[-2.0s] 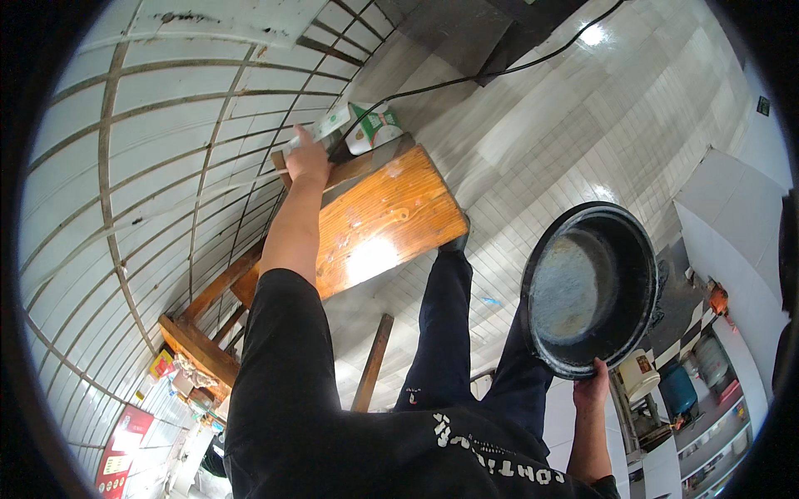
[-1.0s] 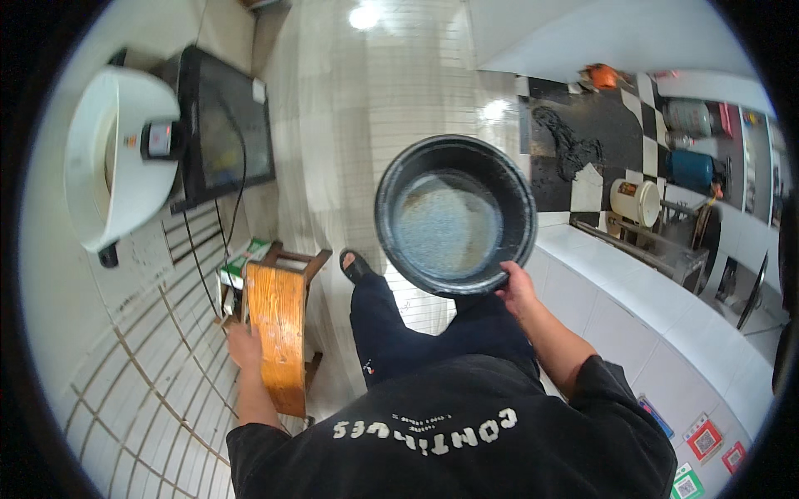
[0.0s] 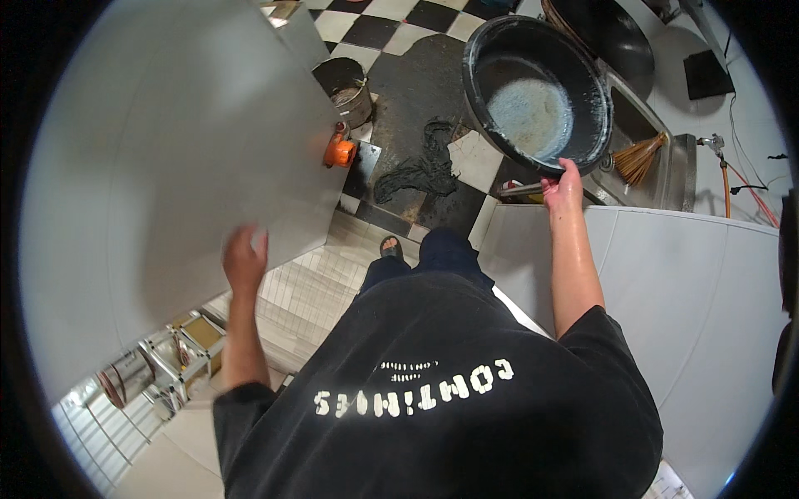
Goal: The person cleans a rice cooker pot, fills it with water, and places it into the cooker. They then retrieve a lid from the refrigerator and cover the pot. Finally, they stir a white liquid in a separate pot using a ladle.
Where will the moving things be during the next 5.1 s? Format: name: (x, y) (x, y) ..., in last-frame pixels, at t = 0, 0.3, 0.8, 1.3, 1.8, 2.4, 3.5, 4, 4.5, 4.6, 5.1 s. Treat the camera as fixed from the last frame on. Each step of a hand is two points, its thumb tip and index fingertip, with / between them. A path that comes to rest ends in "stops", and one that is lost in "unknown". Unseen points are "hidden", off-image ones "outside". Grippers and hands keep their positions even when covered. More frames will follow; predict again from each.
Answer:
black rice cooker inner pot: (537, 96) (532, 109) (511, 93) (546, 63) (564, 50) (642, 144) (648, 159) (647, 159) (643, 160) stops
left hand: (266, 239)/(256, 229) (332, 59)/(327, 49) (345, 14)/(340, 24) outside outside (687, 77)/(701, 81) (675, 157)/(668, 167) (651, 167)/(647, 167) (658, 130)/(659, 127) (649, 117)/(647, 112) (643, 108)/(634, 109)
right hand: (559, 159)/(553, 161) (556, 160)/(552, 161) (533, 132)/(528, 135) (549, 97)/(546, 102) (563, 83)/(563, 85) (624, 177)/(616, 178) (632, 172)/(612, 181) (631, 172)/(614, 179) (629, 170)/(614, 181) (630, 171)/(615, 183) (660, 183)/(655, 184)

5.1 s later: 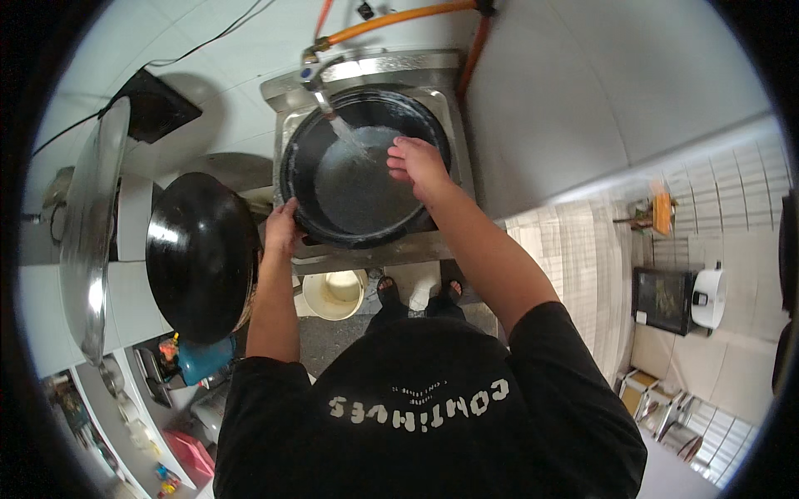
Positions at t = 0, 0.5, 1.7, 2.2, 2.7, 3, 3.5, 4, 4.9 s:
right hand: (398, 142)/(395, 141) (360, 126)/(350, 131) (363, 115)/(368, 123) (332, 66)/(345, 45) (321, 83)/(332, 54) (318, 87)/(327, 56) (307, 83)/(311, 65) (307, 88)/(310, 63) (325, 84)/(331, 60)

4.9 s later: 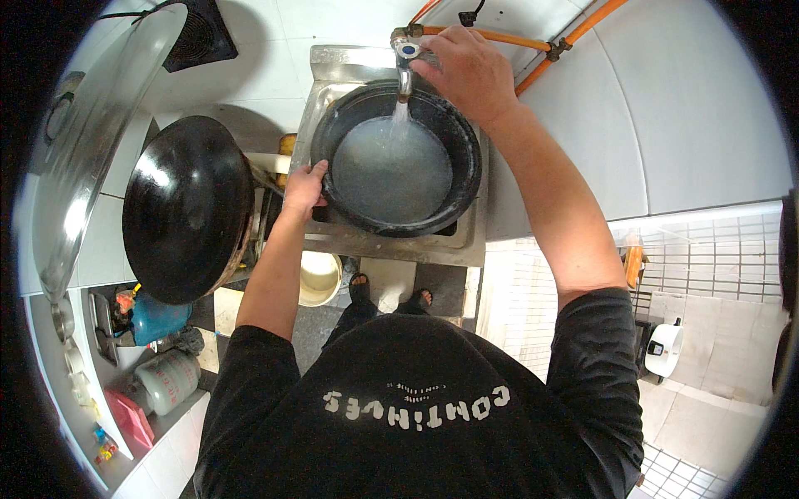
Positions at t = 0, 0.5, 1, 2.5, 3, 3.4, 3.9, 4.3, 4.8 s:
black rice cooker inner pot: (396, 158) (396, 158) (396, 159) (385, 196) (481, 317) (595, 334) (654, 329) (673, 341) (683, 352)
left hand: (325, 161)/(324, 174) (325, 160)/(325, 172) (323, 160)/(323, 172) (275, 159)/(275, 162) (378, 285)/(364, 273) (576, 280)/(560, 274) (662, 275)/(653, 274) (686, 299)/(680, 297) (695, 322)/(690, 319)
right hand: (417, 67)/(430, 48) (414, 60)/(436, 49) (407, 63)/(428, 47) (475, 201)/(473, 202) (559, 326)/(550, 315) (623, 357)/(618, 350) (654, 361)/(648, 359) (669, 372)/(662, 372) (675, 382)/(670, 383)

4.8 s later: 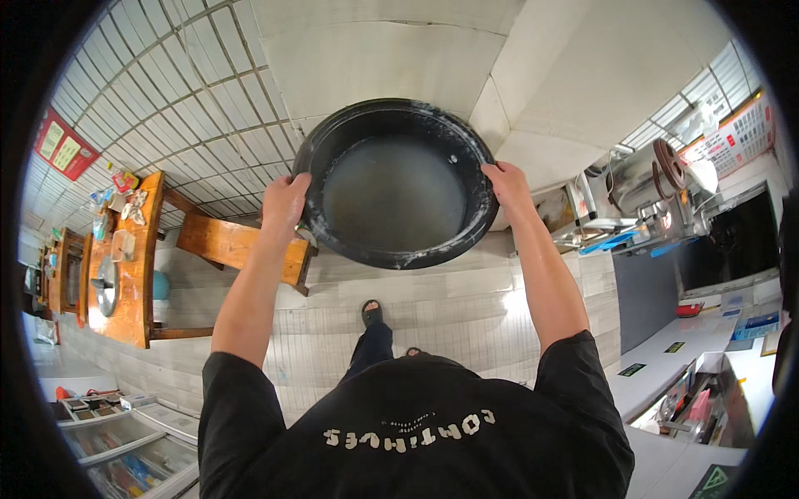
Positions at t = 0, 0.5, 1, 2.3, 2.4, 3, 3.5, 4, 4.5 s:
black rice cooker inner pot: (396, 183) (414, 133) (408, 153) stops
left hand: (306, 172)/(305, 183) (348, 125)/(342, 138) (350, 151)/(342, 162) (286, 375)/(291, 389) (281, 389)/(287, 403) (303, 389)/(304, 396) (262, 405)/(263, 413) (280, 388)/(281, 396) (278, 392)/(280, 400)
right hand: (485, 166)/(484, 174) (484, 132)/(488, 139) (471, 151)/(478, 156) (413, 246)/(415, 227) (413, 245)/(415, 226) (384, 322)/(384, 304) (407, 246)/(419, 225) stops

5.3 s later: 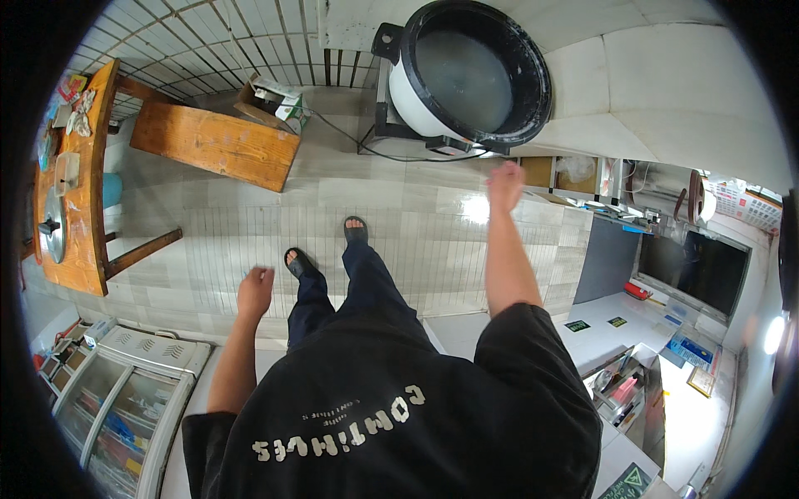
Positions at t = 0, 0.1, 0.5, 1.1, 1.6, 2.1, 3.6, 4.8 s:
sliding glass refrigerator door: (131, 437) (131, 437) (131, 437) (131, 437) (131, 437) (131, 437) (125, 475) hidden
left hand: (272, 272)/(268, 275) (290, 222)/(287, 223) (403, 91)/(392, 102) (416, 83)/(402, 98) (386, 84)/(370, 105) (254, 256)/(258, 272) (154, 442)/(164, 441) (119, 412)/(122, 418)
right hand: (508, 160)/(506, 162) (529, 146)/(522, 148) (519, 135)/(518, 135) (526, 138)/(531, 142) (483, 177)/(485, 173) (427, 182)/(433, 157) (230, 275)/(233, 265) (114, 483)/(117, 484)

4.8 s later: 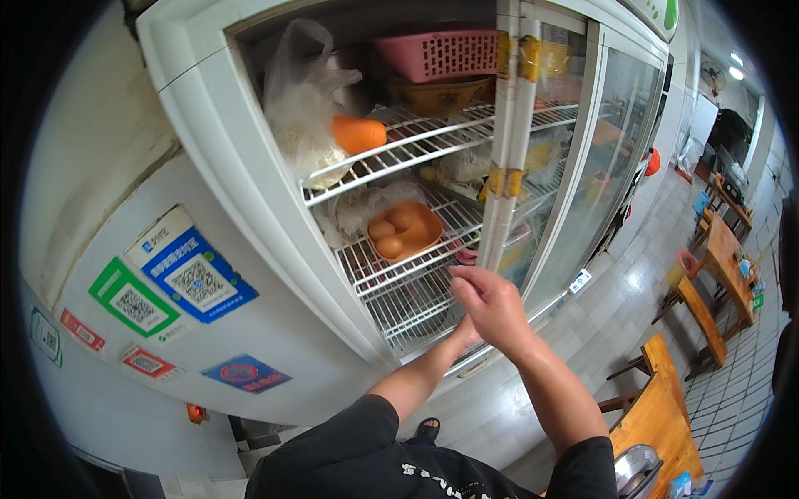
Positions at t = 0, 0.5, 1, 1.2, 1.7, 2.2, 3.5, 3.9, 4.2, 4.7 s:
sliding glass refrigerator door: (539, 168) (597, 140) (559, 163) stops
clear plastic bag of food with a carrot piece: (318, 125) (318, 125) (322, 135) (377, 204) (466, 320) hidden (402, 299) stops
stainless steel pot: (353, 85) (353, 85) (353, 85) (353, 85) (353, 85) (353, 85) (337, 92) (359, 94) (367, 96) (366, 78)
left hand: (494, 318)/(492, 295) (535, 306)/(533, 284) (445, 323)/(441, 305) (403, 297)/(410, 281) (383, 380)/(401, 376) (387, 264)/(383, 236) (288, 50)/(280, 50) (294, 54)/(292, 50) (304, 66)/(303, 62) (301, 47)/(311, 43)
right hand: (459, 283)/(455, 270) (314, 109)/(358, 92) (303, 108)/(327, 101) (369, 24)/(375, 39) (483, 306)/(478, 318) (394, 312)/(403, 283) (506, 200)/(491, 197) (408, 35)/(397, 53) (387, 27)/(382, 43) (385, 14)/(385, 18)

